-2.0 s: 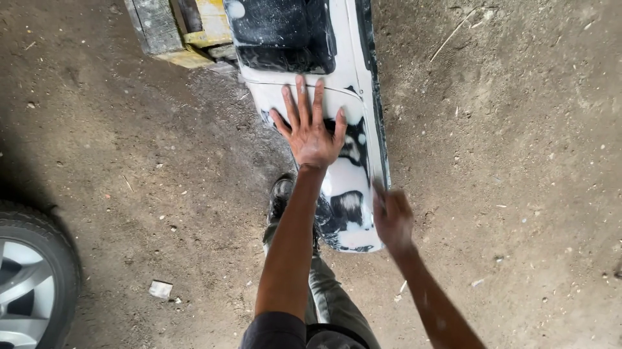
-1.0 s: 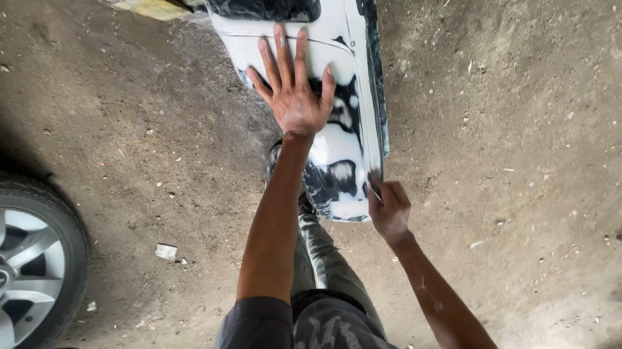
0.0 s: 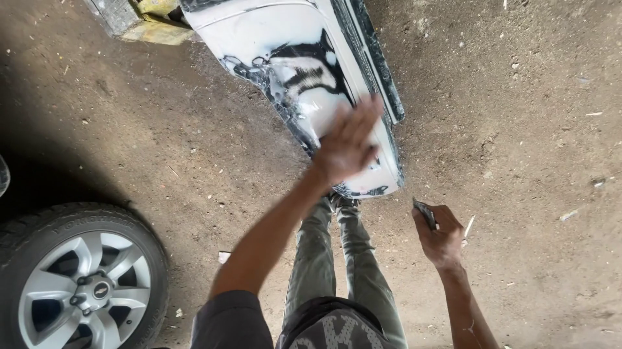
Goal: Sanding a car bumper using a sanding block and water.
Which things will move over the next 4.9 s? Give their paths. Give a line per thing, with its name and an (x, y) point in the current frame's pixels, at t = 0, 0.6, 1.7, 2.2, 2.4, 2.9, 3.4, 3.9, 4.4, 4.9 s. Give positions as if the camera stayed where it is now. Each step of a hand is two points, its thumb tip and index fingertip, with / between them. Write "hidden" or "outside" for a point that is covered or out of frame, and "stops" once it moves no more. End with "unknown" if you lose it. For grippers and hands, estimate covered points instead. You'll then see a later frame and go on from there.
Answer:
dark sandpaper sanding block: (425, 213) (431, 219) (431, 222) (412, 174) (408, 170) hidden hidden hidden hidden hidden
left hand: (382, 145)/(379, 105) (369, 143)/(373, 138) (360, 90)/(362, 88) (372, 63)/(364, 26) (374, 66)/(366, 29) (433, 102)/(429, 64) (496, 213)/(504, 172) (486, 206)/(476, 162) (501, 174)/(488, 138) (498, 170)/(488, 137)
right hand: (417, 210)/(420, 209) (424, 216)/(425, 217) (426, 218)/(429, 221) (414, 171)/(418, 165) (410, 168)/(414, 160) (370, 219)/(378, 218) (371, 217)/(379, 218) (387, 235)/(394, 235) (391, 245)/(397, 245) (389, 245)/(395, 244)

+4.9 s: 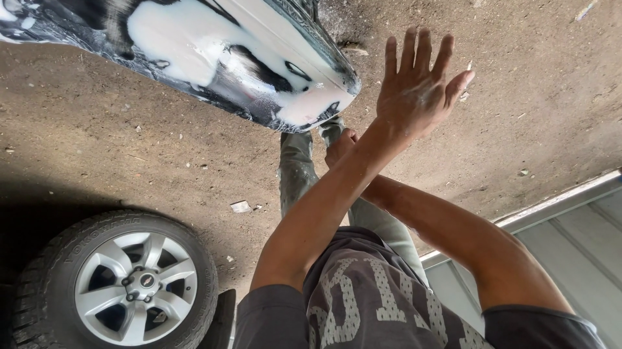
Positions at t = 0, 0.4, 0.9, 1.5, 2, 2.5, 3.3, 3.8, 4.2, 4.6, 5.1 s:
dark sandpaper sanding block: hidden (359, 148) (359, 148) (359, 147) (366, 142) (374, 136) (312, 72) (284, 57) (280, 47) (300, 83) (332, 104)
left hand: (469, 75)/(449, 32) (457, 114)/(437, 75) (423, 44)/(441, 50) (465, 39)/(466, 29) (430, 30)/(468, 19) (281, 205)/(271, 196) outside outside outside outside outside
right hand: (377, 190)/(383, 187) (373, 181)/(378, 177) (338, 158)/(342, 152) (342, 159)/(348, 153) (341, 139)/(347, 146) (371, 148)/(372, 145) (298, 64)/(301, 53) (262, 38)/(277, 35) (254, 27)/(265, 21) (285, 79)/(297, 74) (316, 97)/(325, 91)

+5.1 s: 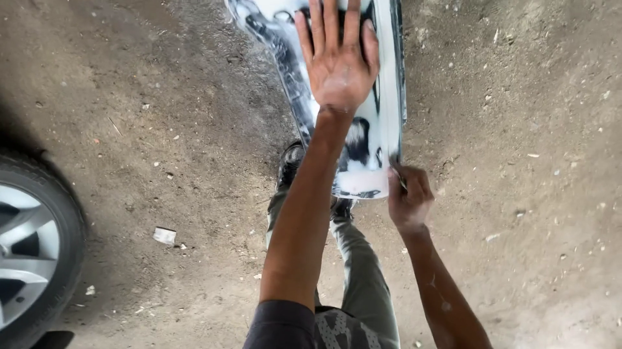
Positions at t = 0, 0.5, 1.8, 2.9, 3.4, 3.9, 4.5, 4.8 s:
dark sandpaper sanding block: (398, 174) (397, 112) (391, 117) (385, 2) outside outside (388, 95) outside
left hand: (367, 27)/outside (361, 58)/(345, 16) (356, 51)/(346, 11) (352, 51)/(340, 10) (357, 45)/(345, 5) (362, 50)/(352, 11) (360, 58)/(350, 18) (356, 60)/(347, 20)
right hand: (392, 165)/(395, 163) (390, 108)/(392, 105) (383, 85)/(388, 80) outside outside outside (382, 86)/(385, 80) outside

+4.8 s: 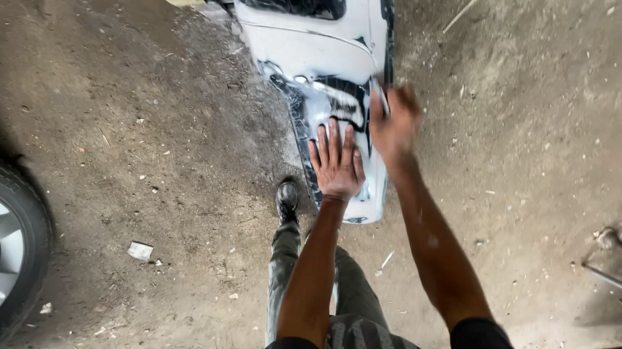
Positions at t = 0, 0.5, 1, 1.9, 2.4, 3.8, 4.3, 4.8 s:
dark sandpaper sanding block: (381, 97) (377, 126) (397, 209) (422, 239) (411, 254) outside outside outside
left hand: (355, 151)/(349, 124) (353, 145)/(345, 119) (364, 131)/(361, 106) (397, 131)/(413, 108) (442, 139)/(438, 99) outside outside outside/(201, 9)
right hand: (374, 92)/(379, 97) (372, 123)/(374, 120) (392, 204)/(394, 205) (422, 229)/(422, 232) (418, 248)/(414, 253) outside outside outside

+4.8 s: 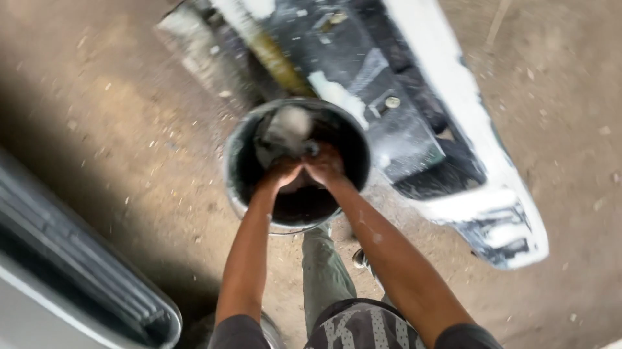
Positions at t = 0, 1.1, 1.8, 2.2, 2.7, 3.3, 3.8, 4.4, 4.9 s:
dark sandpaper sanding block: (311, 150) (556, 339) (541, 335) (532, 326) (533, 322) (544, 293) (498, 243) (502, 261) (509, 262)
left hand: (304, 162)/(300, 165) (541, 188)/(552, 159) (548, 266)/(556, 243) (519, 178)/(508, 175) (550, 270)/(552, 263) (516, 194)/(504, 176) (479, 191)/(466, 171) (480, 189)/(467, 172) (479, 190)/(462, 176)
right hand: (301, 157)/(313, 148) (560, 336)/(565, 339) (543, 334)/(548, 334) (533, 323)/(535, 324) (534, 318)/(536, 321) (543, 284)/(538, 291) (494, 239)/(496, 234) (500, 258)/(503, 254) (503, 257)/(505, 252)

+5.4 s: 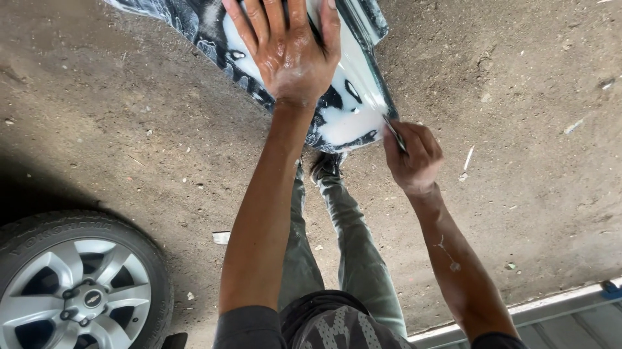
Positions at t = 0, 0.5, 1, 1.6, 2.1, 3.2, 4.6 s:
dark sandpaper sanding block: (395, 134) (360, 75) (358, 74) (373, 118) (368, 136) (434, 186) (400, 134)
left hand: (327, 1)/outside outside outside outside outside unknown
right hand: (388, 130)/(394, 126) (353, 66)/(355, 57) (349, 72)/(355, 57) (359, 101)/(367, 104) (354, 108)/(359, 107) (428, 187)/(433, 185) (392, 125)/(396, 123)

